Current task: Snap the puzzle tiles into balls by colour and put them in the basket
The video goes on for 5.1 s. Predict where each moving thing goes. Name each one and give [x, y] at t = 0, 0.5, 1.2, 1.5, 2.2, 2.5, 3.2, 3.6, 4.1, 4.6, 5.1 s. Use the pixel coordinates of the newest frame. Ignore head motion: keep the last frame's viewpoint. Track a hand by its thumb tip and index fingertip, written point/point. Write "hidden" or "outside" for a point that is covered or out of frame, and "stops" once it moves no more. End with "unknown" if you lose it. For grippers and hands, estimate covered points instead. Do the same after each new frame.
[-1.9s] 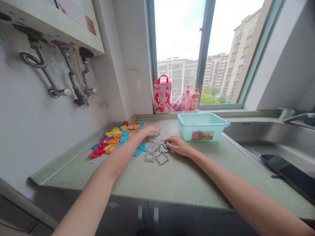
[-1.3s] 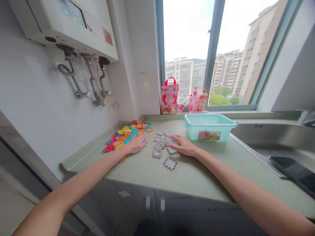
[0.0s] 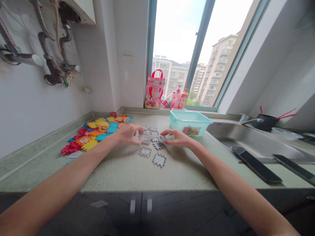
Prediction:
stack of grey tiles: [145, 138] [146, 139] [143, 140] [137, 131] [140, 135] [137, 132] [144, 139] [143, 139] [151, 141] [148, 136] [149, 141]
small bunch of grey tiles: [159, 141] [158, 144] [159, 146] [159, 146] [157, 132] [156, 132] [156, 134] [156, 135] [156, 132] stops
left hand: [142, 142]/[143, 135] [142, 143]/[145, 137] [141, 145]/[141, 139] [139, 133]/[136, 128] [140, 139]/[140, 134] [137, 135]/[138, 130] [143, 143]/[147, 137] [143, 143]/[144, 138] [152, 145]/[153, 139] [148, 140]/[149, 134] [148, 147]/[151, 138]
right hand: [166, 143]/[160, 136] [163, 149]/[158, 143] [161, 152]/[156, 144] [161, 151]/[155, 144] [156, 134]/[153, 129] [156, 135]/[154, 131] [157, 136]/[154, 132] [156, 137]/[154, 133] [153, 136]/[151, 132] [156, 133]/[155, 129] [156, 135]/[154, 131]

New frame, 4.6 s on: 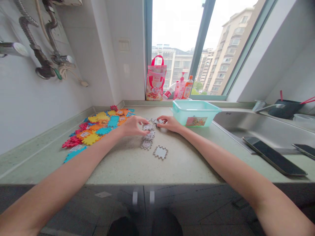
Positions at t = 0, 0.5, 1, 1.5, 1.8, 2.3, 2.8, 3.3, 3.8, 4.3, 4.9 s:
plain grey square tile: [160, 152] [160, 152] [160, 152] [160, 152] [160, 152] [160, 152] [160, 152] [160, 152] [160, 154] [161, 130] [153, 127]
grey window tile: [146, 145] [146, 145] [146, 145] [146, 145] [146, 145] [146, 145] [146, 145] [146, 145] [146, 145] [135, 163] [135, 161]
left hand: [149, 132]/[150, 126] [149, 139]/[152, 130] [149, 135]/[149, 128] [147, 137]/[150, 120] [148, 137]/[150, 121] [147, 135]/[149, 123] [148, 136]/[151, 125] [140, 131]/[145, 123] [143, 144]/[145, 140] [135, 170]/[136, 164] [135, 170]/[135, 156]
right hand: [157, 125]/[157, 121] [158, 127]/[156, 123] [155, 127]/[153, 121] [152, 136]/[146, 126] [152, 135]/[147, 126] [158, 134]/[151, 120] [157, 135]/[150, 120] [152, 139]/[142, 123] [157, 162]/[152, 149] [154, 131]/[152, 124] [151, 131]/[149, 124]

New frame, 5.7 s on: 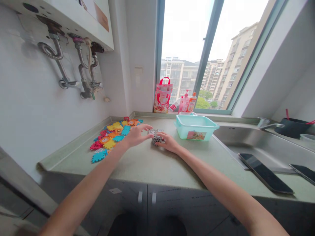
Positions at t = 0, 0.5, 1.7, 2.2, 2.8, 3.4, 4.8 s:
left hand: [153, 137]/[152, 131] [157, 138]/[157, 135] [147, 132]/[147, 128] [159, 136]/[162, 133] [160, 146]/[162, 134] [158, 140]/[160, 131] [202, 119]/[200, 112]
right hand: [156, 144]/[153, 137] [158, 144]/[158, 132] [159, 131]/[160, 128] [162, 133]/[163, 127] [160, 144]/[159, 144] [165, 138]/[162, 136] [165, 137]/[161, 137]

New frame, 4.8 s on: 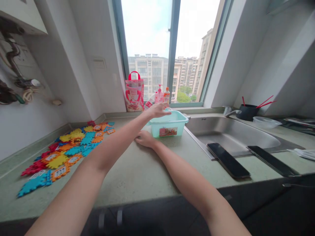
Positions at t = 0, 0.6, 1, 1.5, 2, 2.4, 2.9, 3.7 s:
orange window tile: [60, 172] [60, 172] [60, 172] [60, 172] [60, 172] [60, 172] [60, 172] [120, 154]
left hand: [171, 114]/[169, 108] [130, 152]/[129, 141] [130, 152]/[130, 141] [29, 167]/[85, 134] unknown
right hand: [136, 140]/[132, 140] [136, 141]/[133, 141] [136, 140]/[134, 140] [129, 149]/[133, 133] [114, 161]/[113, 149] [85, 166]/[83, 160] [64, 186]/[68, 178] [113, 162]/[111, 158]

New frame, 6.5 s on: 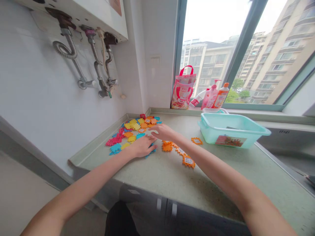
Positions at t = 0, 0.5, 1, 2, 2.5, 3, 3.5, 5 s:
yellow square tile: hidden hidden hidden [158, 131] [160, 137] [153, 141] stops
left hand: [157, 146]/[159, 140] [150, 157]/[151, 144] [141, 161]/[145, 143] [157, 132]/[155, 127] [158, 137]/[162, 137] [154, 130]/[150, 125] [160, 137]/[163, 136] [151, 127]/[147, 126]
right hand: [152, 132]/[148, 131] [138, 133]/[142, 136] [151, 135]/[146, 131] [168, 147]/[165, 145] [156, 123]/[155, 120] [155, 133]/[154, 132] [161, 125]/[160, 122] [156, 112]/[153, 111]

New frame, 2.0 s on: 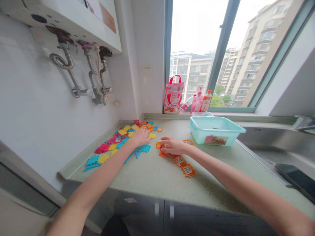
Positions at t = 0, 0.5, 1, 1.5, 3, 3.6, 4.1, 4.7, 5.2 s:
yellow square tile: [152, 136] [154, 142] [148, 146] stops
left hand: [151, 137]/[149, 132] [153, 142]/[156, 142] [148, 136]/[144, 131] [155, 142]/[157, 141] [145, 132]/[141, 132] [157, 142]/[158, 138] [155, 138]/[152, 134] [157, 143]/[159, 137] unknown
right hand: [162, 150]/[159, 149] [150, 128]/[149, 125] [149, 138]/[148, 138] [155, 130]/[153, 127] [149, 118]/[147, 117] [162, 132]/[158, 132] [158, 130]/[156, 127] [162, 133]/[157, 132] [167, 145]/[164, 140]

